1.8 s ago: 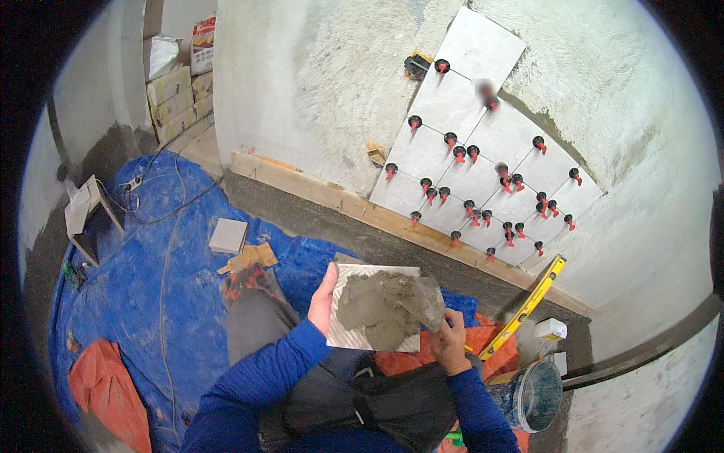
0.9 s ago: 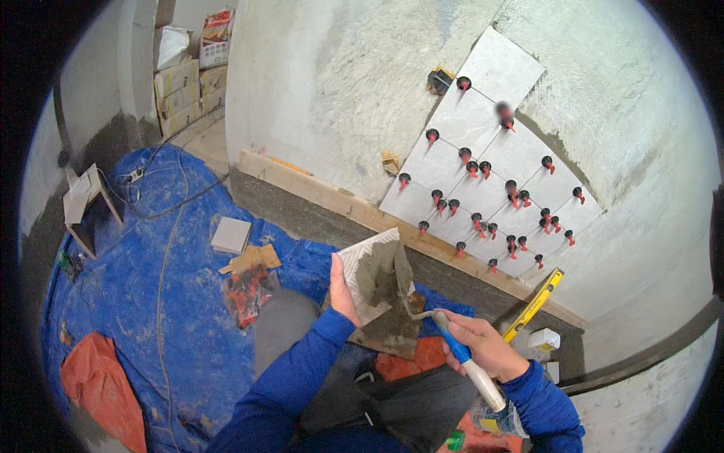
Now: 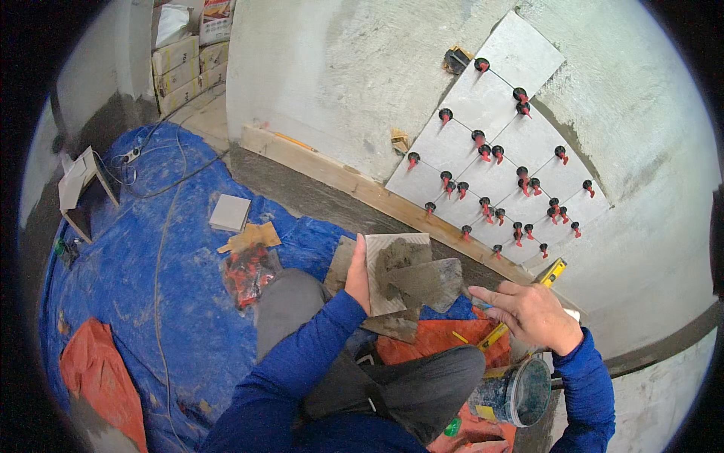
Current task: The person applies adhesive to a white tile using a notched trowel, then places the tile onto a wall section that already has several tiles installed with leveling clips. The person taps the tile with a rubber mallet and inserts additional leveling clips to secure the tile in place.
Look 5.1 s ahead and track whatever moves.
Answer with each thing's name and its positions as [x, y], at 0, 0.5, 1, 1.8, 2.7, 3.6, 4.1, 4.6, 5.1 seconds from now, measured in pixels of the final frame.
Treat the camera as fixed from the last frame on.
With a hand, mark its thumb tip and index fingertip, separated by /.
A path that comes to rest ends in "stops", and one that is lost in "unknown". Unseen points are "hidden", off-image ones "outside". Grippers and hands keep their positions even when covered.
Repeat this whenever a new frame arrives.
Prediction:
square white tile with adhesive on its back: [397, 272] [397, 271] [384, 259] [378, 255] [373, 248] [362, 255] [376, 289] [387, 304] [370, 248]
trowel with blue and white handle: [464, 289] [453, 296] [461, 304] [424, 308] [457, 294] [477, 330] [479, 294] [472, 306] [478, 311]
left hand: [359, 234]/[408, 241] [354, 236]/[406, 240] [341, 232]/[390, 230] [328, 232]/[376, 224] [321, 227]/[364, 217] [311, 229]/[352, 223] [329, 240]/[377, 245] [342, 254]/[390, 265] [335, 226]/[384, 214]
right hand: [492, 313]/[476, 288] [479, 304]/[464, 282] [490, 311]/[478, 291] [448, 336]/[443, 308] [473, 325]/[469, 296] [470, 351]/[485, 328] [473, 315]/[486, 293] [498, 316]/[494, 302] [491, 331]/[484, 322]

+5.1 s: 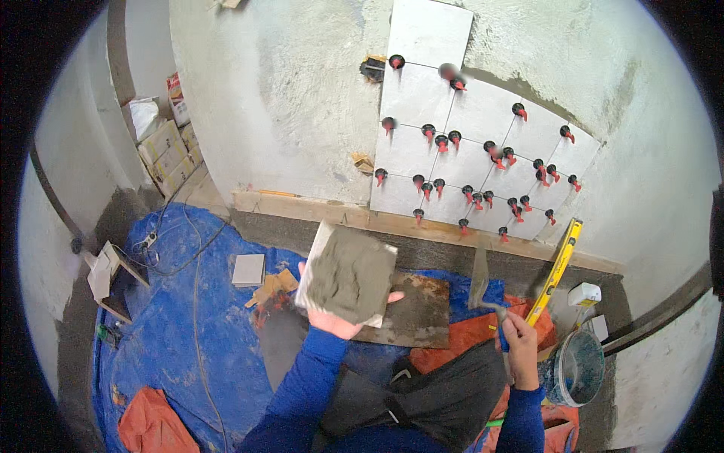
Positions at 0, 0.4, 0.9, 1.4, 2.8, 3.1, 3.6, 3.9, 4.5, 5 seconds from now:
square white tile with adhesive on its back: [350, 274] [364, 280] [381, 294] [384, 292] [376, 289] [368, 285] [360, 283] [340, 278] [357, 285] [367, 289]
trowel with blue and white handle: [486, 304] [465, 316] [434, 317] [415, 323] [419, 340] [445, 309] [440, 331] [444, 342] [409, 353] [436, 316]
left hand: [312, 263]/[353, 239] [312, 268]/[352, 248] [335, 280]/[374, 260] [344, 279]/[378, 258] [326, 281]/[362, 260] [318, 281]/[355, 258] [308, 286]/[338, 261] [285, 284]/[315, 254] [308, 280]/[339, 253] [323, 275]/[361, 254]
right hand: [504, 321]/[498, 313] [479, 339]/[474, 323] [457, 324]/[445, 321] [433, 332]/[429, 329] [455, 367]/[436, 339] [485, 350]/[462, 322] [467, 364]/[465, 335] [470, 371]/[473, 338] [443, 374]/[433, 339] [486, 341]/[449, 318]

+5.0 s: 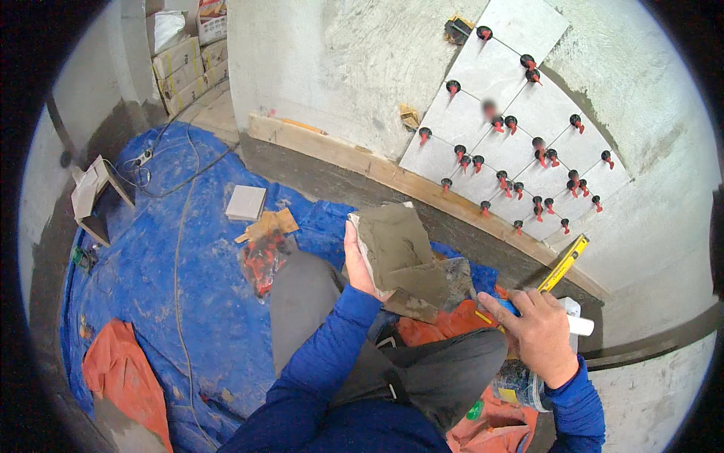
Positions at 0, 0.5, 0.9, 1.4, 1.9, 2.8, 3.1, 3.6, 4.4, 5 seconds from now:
square white tile with adhesive on its back: [391, 247] [418, 272] [414, 271] [413, 271] [404, 265] [389, 254] [396, 258] [389, 252] [419, 263] [419, 271]
trowel with blue and white handle: [467, 290] [477, 267] [492, 277] [501, 279] [497, 296] [449, 313] [477, 294] [467, 299] [526, 269] [519, 295]
left hand: [346, 221]/[392, 208] [376, 232]/[428, 230] [362, 233]/[418, 224] [357, 236]/[411, 227] [353, 233]/[399, 221] [342, 234]/[384, 216] [354, 232]/[399, 223] [347, 232]/[392, 219] [369, 227]/[416, 222] [368, 235]/[417, 228]
right hand: [508, 325]/[482, 295] [513, 304]/[490, 273] [525, 319]/[511, 281] [527, 314]/[522, 281] [526, 319]/[525, 291] [477, 328]/[475, 301] [510, 324]/[501, 296] [501, 338]/[483, 310] [557, 313]/[546, 285] [544, 317]/[546, 292]

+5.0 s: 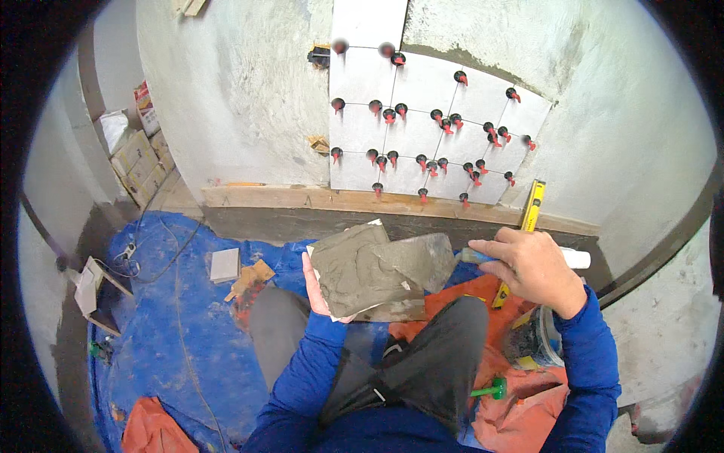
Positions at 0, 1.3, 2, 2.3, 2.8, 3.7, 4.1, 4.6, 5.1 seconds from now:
square white tile with adhesive on its back: [359, 271] [360, 285] [332, 274] [339, 275] [378, 255] [461, 248] [445, 229] [426, 167] [428, 174]
trowel with blue and white handle: [456, 259] [419, 259] [417, 306] [407, 307] [420, 293] stops
left hand: [303, 255]/[344, 235] [315, 262]/[347, 251] [291, 264]/[312, 250] [297, 263]/[323, 254] [331, 237]/[363, 226] [415, 239]/[411, 203] [394, 227]/[413, 209] [389, 186]/[429, 180] [391, 194]/[431, 196]
right hand: [487, 270]/[477, 245] [447, 254]/[436, 237] [426, 307]/[430, 300] [413, 319]/[416, 314] [403, 304]/[405, 233] [501, 232]/[477, 205] [459, 217]/[487, 190] [463, 161]/[485, 142] [454, 178]/[485, 160]

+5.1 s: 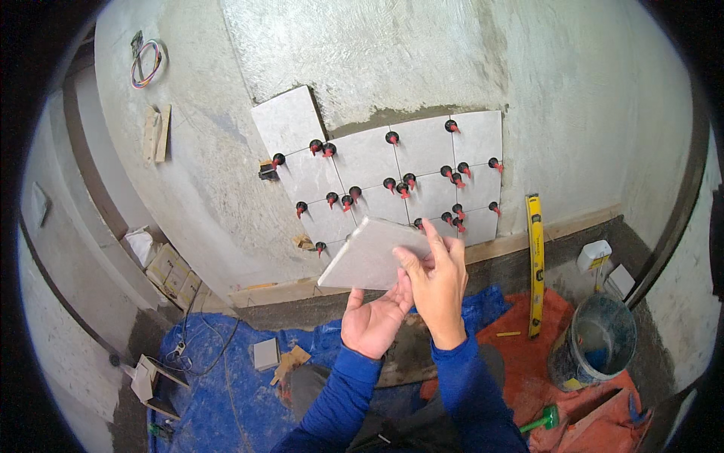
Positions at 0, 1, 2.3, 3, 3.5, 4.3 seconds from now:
square white tile with adhesive on its back: [379, 255] [416, 299] [358, 268] [351, 248] [348, 229] [362, 244]
left hand: [358, 281]/[396, 270] [358, 345]/[357, 277] [315, 303]/[374, 274] [313, 288]/[381, 259] [303, 273]/[371, 233] [309, 282]/[379, 250]
right hand: [396, 255]/[428, 221] [442, 319]/[462, 256] [386, 243]/[388, 223] [380, 215]/[376, 197] [388, 198]/[382, 176] [400, 221]/[406, 191]

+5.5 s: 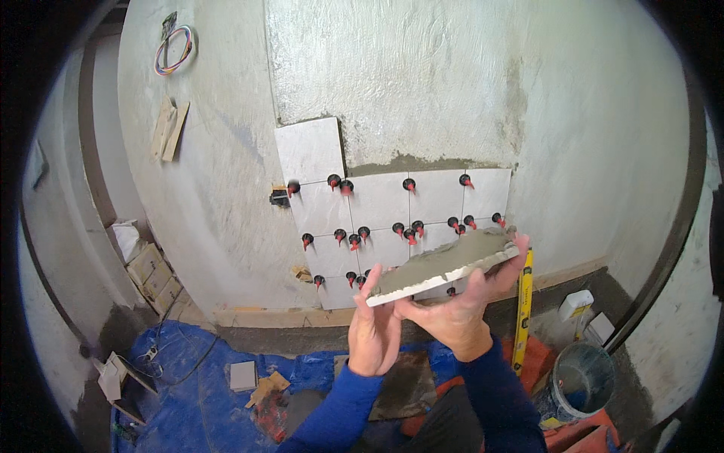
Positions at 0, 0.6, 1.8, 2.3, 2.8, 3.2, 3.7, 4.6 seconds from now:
square white tile with adhesive on its back: [443, 267] [452, 209] [381, 144] [379, 144] [379, 144] [380, 141] [385, 130] [391, 135]
left hand: [356, 293]/[381, 265] [402, 279]/[343, 232] [252, 147]/[226, 132] stops
right hand: [397, 286]/[466, 261] [438, 231]/[393, 216] [397, 174]/[343, 135] [393, 175]/[340, 133] [393, 175]/[341, 130] [398, 172]/[340, 132] [400, 149]/[347, 152] [401, 142]/[370, 172]

